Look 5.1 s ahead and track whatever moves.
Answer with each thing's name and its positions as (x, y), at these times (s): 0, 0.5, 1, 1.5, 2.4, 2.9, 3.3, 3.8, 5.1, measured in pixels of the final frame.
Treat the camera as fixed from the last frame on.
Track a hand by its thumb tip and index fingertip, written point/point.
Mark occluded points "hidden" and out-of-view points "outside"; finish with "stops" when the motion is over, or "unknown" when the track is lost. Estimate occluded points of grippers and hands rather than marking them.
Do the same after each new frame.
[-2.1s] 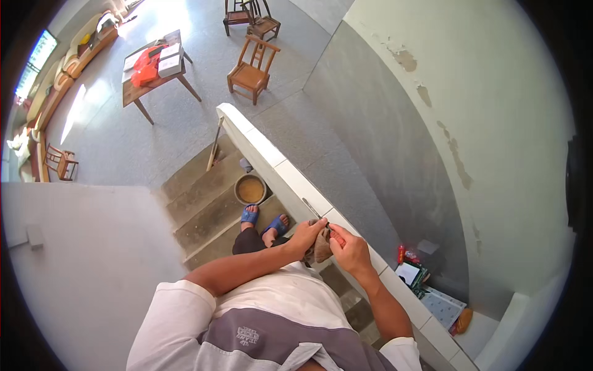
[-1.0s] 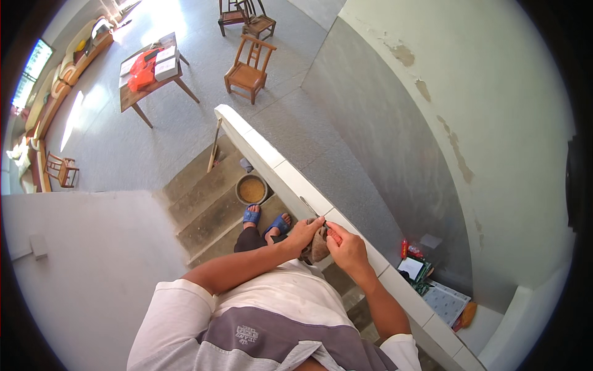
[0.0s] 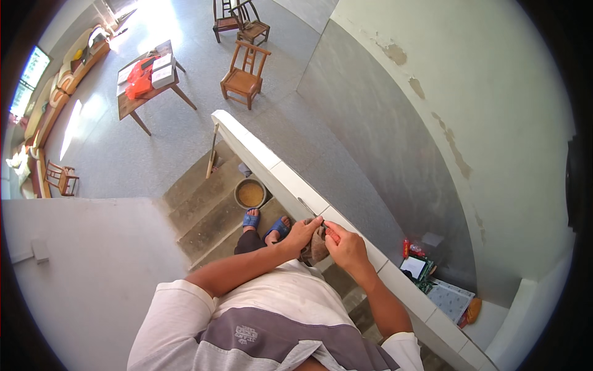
brown cleaning rag: (316, 246) (320, 248) (317, 246) (315, 246) (307, 220) (378, 264) (296, 184) (354, 236) (352, 300)
red-handled screwdriver: (323, 225) (326, 229) (324, 227) (322, 225) (354, 230) (431, 279) (430, 274) (428, 273) (379, 299)
left hand: (322, 216)/(325, 227) (323, 221)/(325, 231) (323, 219)/(325, 230) (321, 217)/(324, 228) (297, 195)/(302, 202) (363, 276)/(371, 268) (301, 194)/(299, 188) (344, 251)/(346, 244) (370, 279)/(375, 288)

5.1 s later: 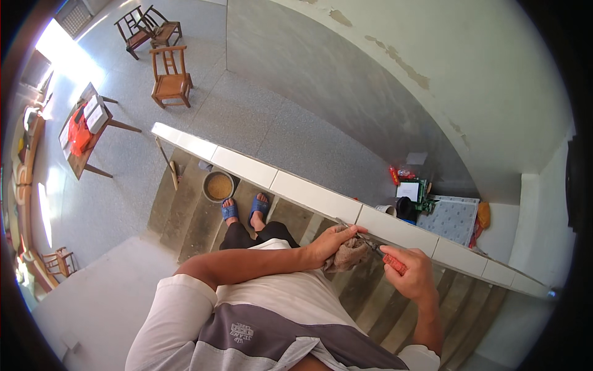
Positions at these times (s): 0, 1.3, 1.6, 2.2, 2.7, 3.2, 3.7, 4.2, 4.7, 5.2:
brown cleaning rag: (347, 255) (323, 253) (283, 205) (327, 200) (345, 203) (248, 168) (291, 175) (337, 195) (239, 169) (351, 204)
red-handled screwdriver: (372, 247) (379, 228) (449, 230) (464, 235) (465, 232) (466, 234) (471, 236) (472, 232) (468, 230) (469, 236)
left hand: (356, 227)/(366, 234) (333, 221)/(338, 234) (290, 201)/(293, 198) (365, 217)/(366, 209) (378, 226)/(381, 218) (255, 161)/(252, 160) (298, 186)/(296, 177) (342, 215)/(345, 205) (243, 162)/(241, 154) (344, 229)/(354, 221)
right hand: (388, 267)/(385, 250) (389, 247)/(389, 231) (439, 250)/(447, 239) (453, 251)/(464, 244) (452, 250)/(463, 243) (453, 249)/(465, 243) stops

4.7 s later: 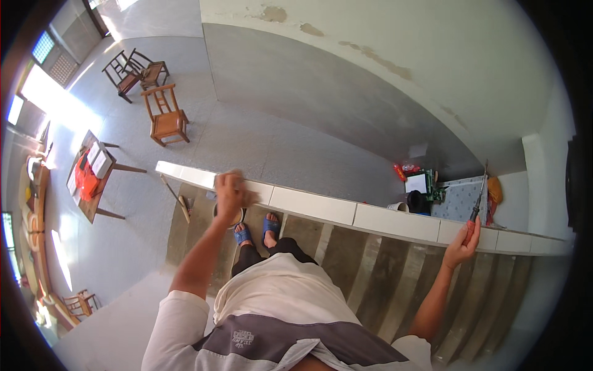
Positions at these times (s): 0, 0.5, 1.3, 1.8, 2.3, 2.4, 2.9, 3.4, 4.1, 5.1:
brown cleaning rag: (243, 193) (352, 207) (311, 197) (217, 224) (290, 228) (289, 227) (293, 226) (292, 229) (291, 226) (289, 224)
red-handled screwdriver: (476, 208) (478, 213) (482, 208) (477, 206) (290, 211) (290, 208) (291, 209) (290, 210) (287, 206) (287, 205)
left hand: (245, 186)/(242, 179) (350, 232)/(358, 223) (320, 222)/(325, 210) (219, 213)/(219, 213) (277, 199)/(290, 203) (277, 198)/(289, 203) (280, 199)/(292, 204) (278, 200)/(291, 205) (278, 198)/(289, 202) (276, 197)/(288, 201)
right hand: (466, 227)/(477, 218) (469, 228)/(479, 220) (474, 227)/(483, 218) (467, 221)/(474, 212) (305, 221)/(300, 208) (303, 218)/(298, 205) (304, 218)/(299, 207) (303, 219)/(297, 208) (301, 214)/(295, 204) (299, 212)/(294, 203)

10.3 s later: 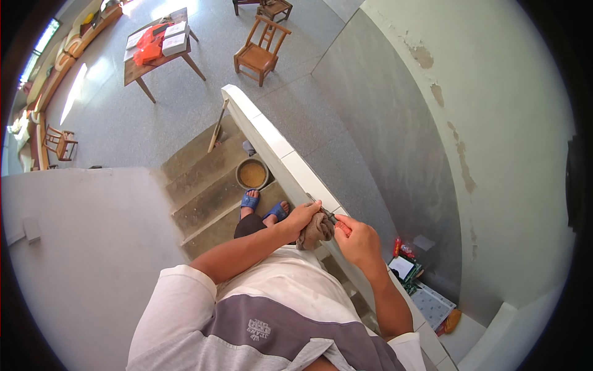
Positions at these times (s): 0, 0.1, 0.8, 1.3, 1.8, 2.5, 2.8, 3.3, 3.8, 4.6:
brown cleaning rag: (315, 231) (315, 231) (315, 232) (315, 232) (314, 230) (315, 232) (306, 208) (333, 214) (313, 183) (321, 195)
red-handled screwdriver: (332, 218) (334, 220) (332, 219) (332, 221) (331, 219) (333, 221) (346, 204) (389, 248) (416, 272) (441, 297)
right hand: (340, 229)/(340, 219) (342, 230)/(342, 220) (339, 234)/(338, 222) (340, 232)/(341, 221) (339, 230)/(340, 219) (341, 230)/(341, 220) (352, 224)/(354, 212) (384, 268)/(392, 255) (406, 289)/(418, 278) (427, 308)/(438, 304)

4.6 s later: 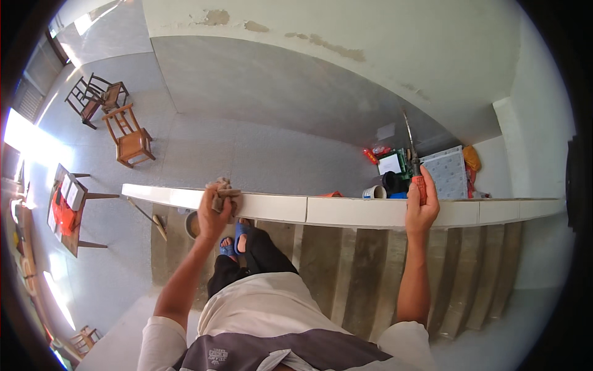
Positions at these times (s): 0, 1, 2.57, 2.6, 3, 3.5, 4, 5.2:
brown cleaning rag: (226, 197) (251, 201) (367, 251) (368, 250) (369, 248) (371, 248) (374, 243) (370, 237)
red-handled screwdriver: (415, 162) (380, 160) (393, 226) (393, 225) (387, 229) (392, 230) (398, 225) (394, 216)
left hand: (230, 200)/(224, 189) (262, 205)/(256, 189) (370, 220)/(377, 231) (369, 218)/(377, 229) (369, 216)/(373, 220) (370, 218)/(373, 222) (368, 213)/(374, 217) (360, 208)/(365, 213)
right hand: (413, 185)/(419, 170) (384, 191)/(390, 171) (411, 241)/(403, 224) (410, 241)/(403, 224) (406, 244)/(398, 228) (408, 244)/(401, 228) (417, 233)/(408, 220) (416, 223)/(404, 212)

